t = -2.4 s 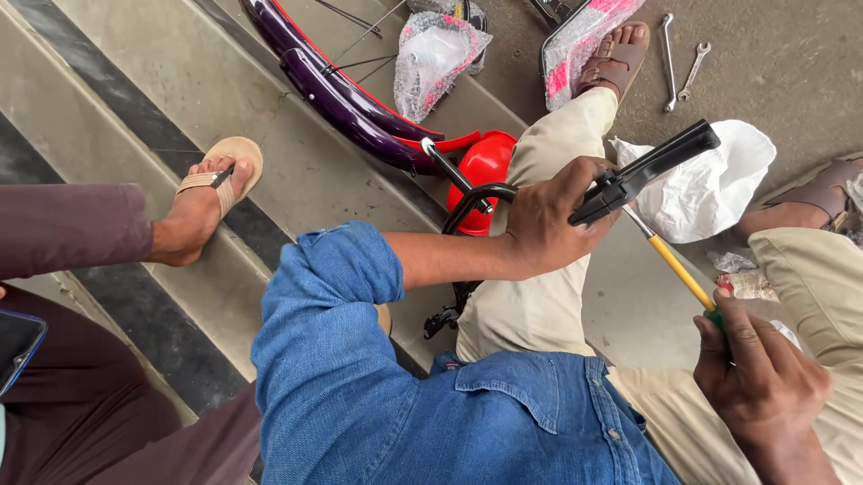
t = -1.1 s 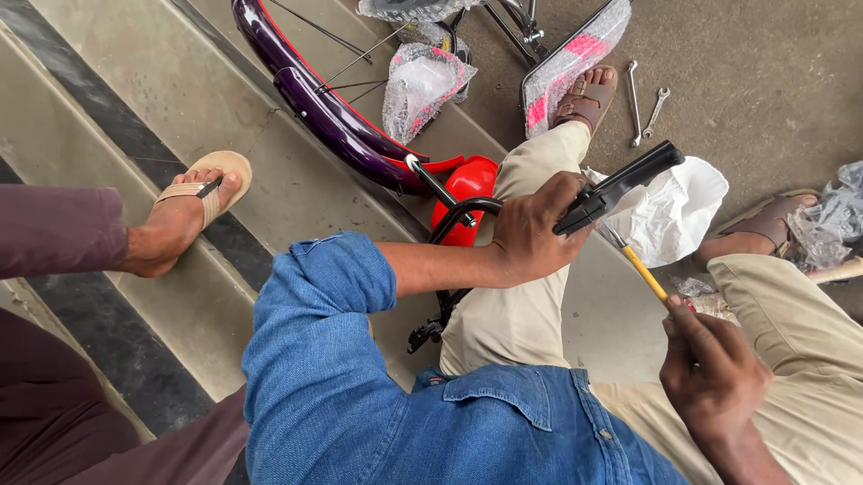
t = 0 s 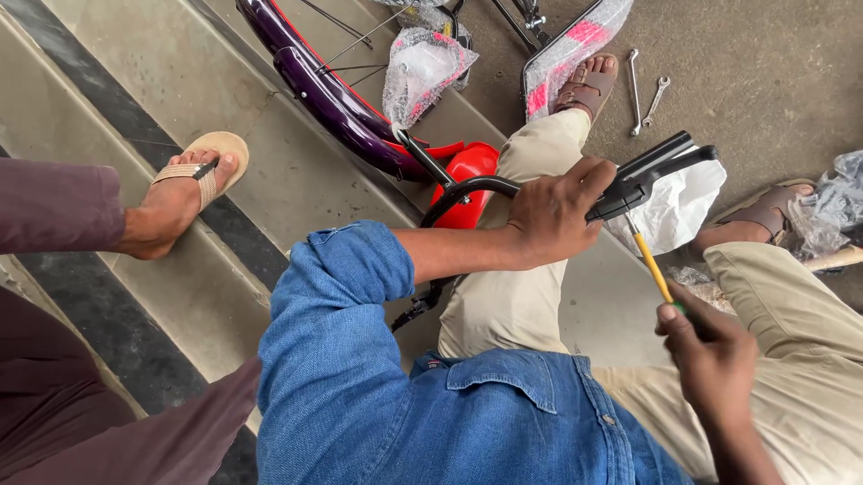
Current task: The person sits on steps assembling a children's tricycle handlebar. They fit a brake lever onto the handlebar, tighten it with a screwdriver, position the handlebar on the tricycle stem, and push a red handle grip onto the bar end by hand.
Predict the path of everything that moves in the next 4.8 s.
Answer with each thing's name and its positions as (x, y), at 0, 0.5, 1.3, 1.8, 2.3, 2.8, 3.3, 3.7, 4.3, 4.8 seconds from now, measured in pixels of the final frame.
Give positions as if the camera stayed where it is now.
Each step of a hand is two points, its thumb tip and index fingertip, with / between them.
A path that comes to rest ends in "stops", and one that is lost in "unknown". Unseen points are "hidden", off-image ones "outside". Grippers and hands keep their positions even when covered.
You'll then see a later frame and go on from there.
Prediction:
black metal handlebar: (475, 185) (474, 184) (499, 174) (505, 176) (517, 163) (512, 175) (515, 166) (496, 178) (464, 190) (461, 191)
black brake lever: (627, 195) (616, 197) (584, 193) (575, 190) (586, 192) (592, 197) (590, 204) (591, 197) (586, 193) (582, 194)
yellow screwdriver with green handle: (654, 269) (658, 270) (627, 274) (617, 276) (619, 299) (638, 294) (625, 291) (632, 299) (650, 265) (640, 259)
left hand: (595, 219)/(601, 173) (600, 213)/(598, 171) (606, 204)/(582, 173) (594, 204)/(577, 173) (610, 220)/(591, 171) (609, 211)/(593, 180) (599, 211)/(592, 178) (604, 208)/(588, 172) (597, 208)/(576, 178) (587, 207)/(570, 175)
right hand: (679, 299)/(697, 267) (672, 320)/(675, 295) (654, 317)/(675, 293) (668, 320)/(651, 291) (666, 330)/(654, 308) (651, 341)/(673, 308) (656, 334)/(663, 293) (670, 324)/(631, 311) (660, 318)/(679, 297) (667, 309)/(661, 275)

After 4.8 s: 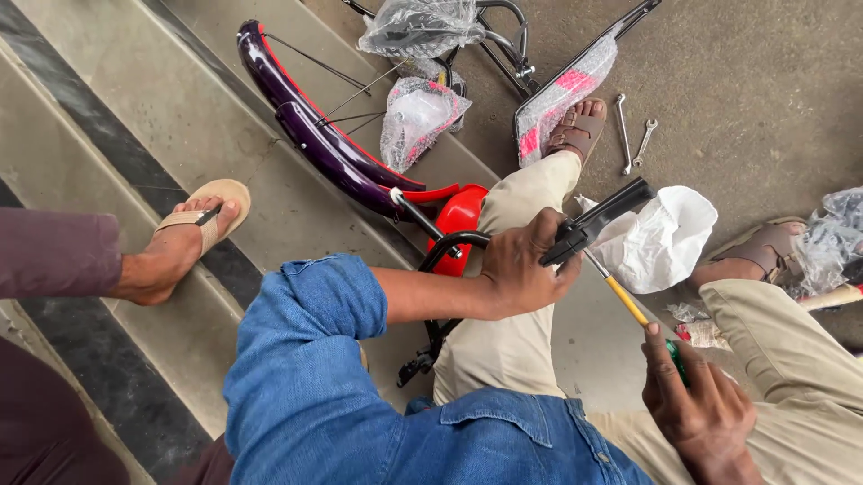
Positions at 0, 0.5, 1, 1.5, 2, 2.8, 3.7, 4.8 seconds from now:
black metal handlebar: (454, 240) (460, 239) (463, 226) (471, 222) (478, 213) (514, 214) (560, 215) (433, 163)
black brake lever: (570, 242) (576, 243) (585, 253) (585, 248) (601, 256) (650, 334) (628, 313) (483, 252)
yellow screwdriver with green handle: (630, 303) (639, 313) (635, 316) (573, 360) stops
left hand: (575, 255)/(558, 225) (582, 260)/(562, 221) (585, 264)/(573, 230) (602, 259)/(576, 231) (614, 285)/(603, 241) (637, 336)/(651, 298) (559, 273)/(543, 262) (448, 216)/(442, 205)
right hand: (659, 353)/(650, 321) (685, 352)/(655, 344) (642, 351)/(642, 340) (582, 327)/(581, 314) unknown

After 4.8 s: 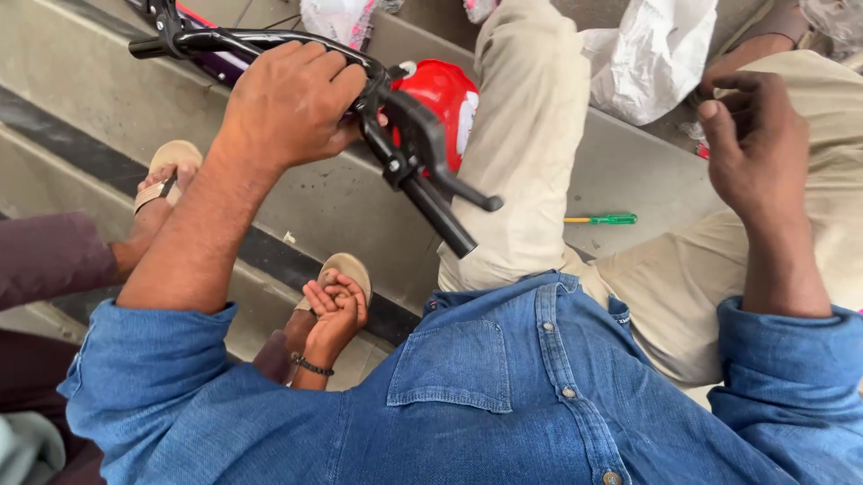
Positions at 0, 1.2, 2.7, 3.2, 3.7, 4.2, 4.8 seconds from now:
black metal handlebar: (297, 47) (435, 96) (428, 184) (425, 123) (458, 90) (492, 70) (468, 114)
black brake lever: (411, 131) (556, 226) hidden (606, 165) (653, 198) (622, 204) (636, 211)
small silver screw: hidden hidden hidden hidden hidden (645, 165) (633, 186)
left hand: (354, 106)/(334, 95) (527, 194)/(470, 176) (563, 199)/(565, 183) (579, 155)/(580, 145) (610, 195)/(630, 170) (600, 179)/(596, 178) (607, 207)/(585, 218)
right hand: (705, 102)/(726, 90) (596, 213)/(574, 181) outside (633, 88)/(636, 80) (669, 154)/(659, 152) (654, 166)/(643, 160) (649, 200)/(635, 177)

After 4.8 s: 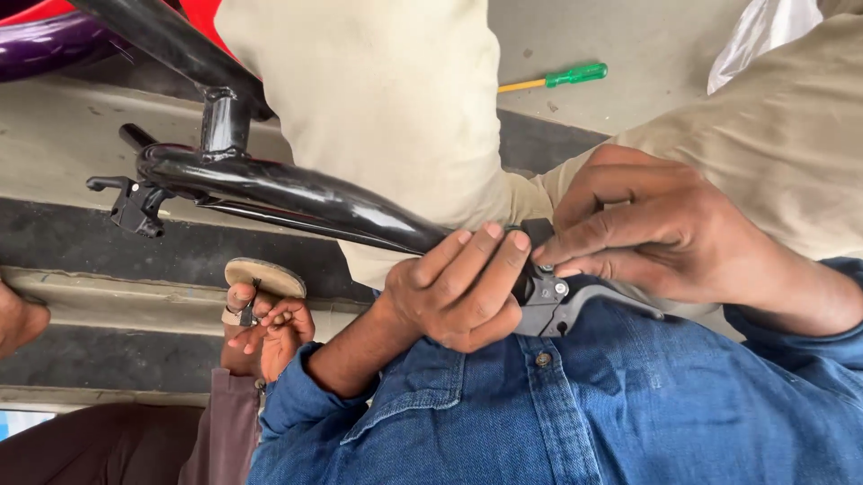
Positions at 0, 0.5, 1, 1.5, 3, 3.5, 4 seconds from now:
black metal handlebar: (270, 182) (276, 165) (275, 171) (263, 171) (308, 394) (386, 340) (346, 333)
black brake lever: (550, 304) (547, 315) (546, 328) (539, 329) (537, 331) (480, 209) (355, 169)
small silver screw: (545, 268) (539, 276) (537, 291) hidden hidden hidden hidden
left hand: (513, 291)/(491, 286) (507, 283)/(509, 283) (514, 283)/(515, 285) (518, 297)/(517, 282) (564, 388)/(538, 346) (523, 272)/(520, 176) (436, 235)/(411, 130)
right hand: (568, 285)/(545, 259) (567, 290)/(544, 265) (556, 307)/(539, 286) (553, 288)/(524, 278) (649, 320)/(673, 257) (680, 170)/(634, 151) (568, 48)/(578, 13)

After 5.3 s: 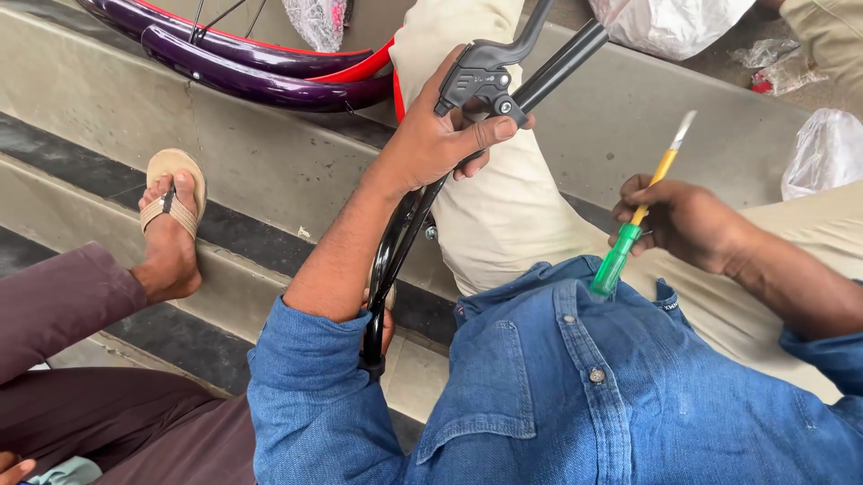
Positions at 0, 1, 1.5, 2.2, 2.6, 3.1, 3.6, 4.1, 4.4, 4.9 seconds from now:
black metal handlebar: (411, 222) (417, 201) (408, 199) (422, 197) (431, 193) (426, 192) (422, 187) (417, 165) (413, 150) (409, 170)
black brake lever: (477, 75) (462, 73) (447, 81) (519, 128) (520, 138) (509, 142) (501, 143) (495, 146) (495, 145) (488, 147)
yellow screwdriver with green handle: (645, 202) (579, 192) (673, 176) (621, 211) (615, 210) (602, 198) (598, 192) (598, 206) (605, 227) (613, 239)
left hand: (510, 128)/(495, 51) (490, 126)/(489, 97) (464, 139)/(479, 103) (545, 136)/(507, 111) (552, 148)/(514, 121) (545, 148)/(505, 125) (532, 150)/(496, 126) (526, 149)/(489, 123) stops
right hand: (639, 190)/(632, 200) (601, 260)/(567, 236) (679, 241)/(641, 220) (652, 272)/(651, 219) (646, 264)/(640, 214) (644, 258)/(635, 210) (667, 246)/(630, 207) (672, 240)/(635, 210) (674, 278)/(643, 223) (666, 258)/(661, 256)

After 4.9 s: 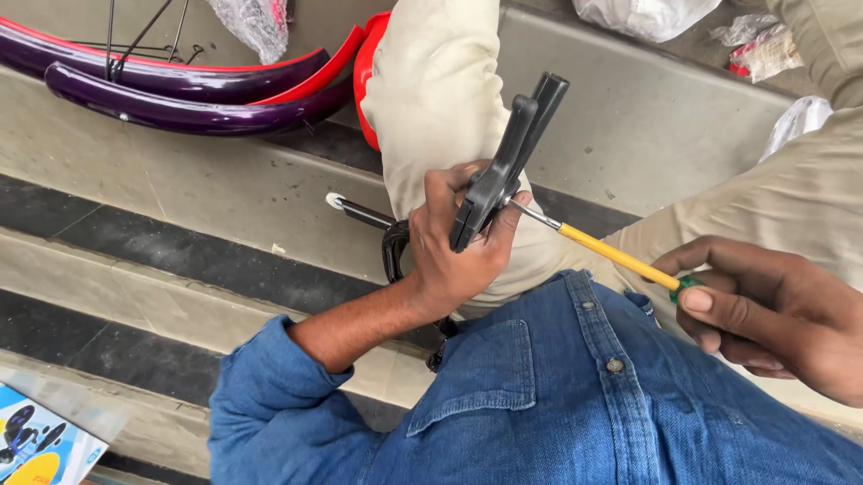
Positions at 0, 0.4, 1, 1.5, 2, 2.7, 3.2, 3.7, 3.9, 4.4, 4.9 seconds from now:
black metal handlebar: (395, 237) (388, 239) (381, 214) (382, 231) (388, 222) (386, 222) (382, 219) (379, 222) (375, 223) (368, 240) (382, 286)
black brake lever: (483, 199) (481, 199) (496, 175) (477, 194) (480, 196) (475, 202) (475, 197) (480, 203) (482, 204) (466, 204) (482, 200)
yellow screwdriver with green handle: (620, 257) (611, 246) (630, 248) (624, 240) (628, 250) (614, 250) (620, 253) (631, 254) (634, 255) (660, 256) (685, 176)
left hand: (524, 197)/(479, 176) (516, 197)/(472, 178) (504, 177)/(473, 148) (516, 194)/(475, 173) (516, 190)/(474, 170) (506, 195)/(471, 177) (507, 187)/(466, 169) (501, 194)/(461, 169) (495, 197)/(460, 167) (485, 189)/(451, 175) (506, 215)/(456, 200)
right hand: (683, 290)/(673, 276) (693, 296)/(654, 267) (701, 298)/(680, 270) (684, 289)/(668, 241) (713, 284)/(663, 275) (697, 281)/(652, 266) (712, 313)/(660, 261) (717, 301)/(668, 260) (707, 297)/(667, 250) (732, 297)/(712, 260) (740, 235)/(758, 185)

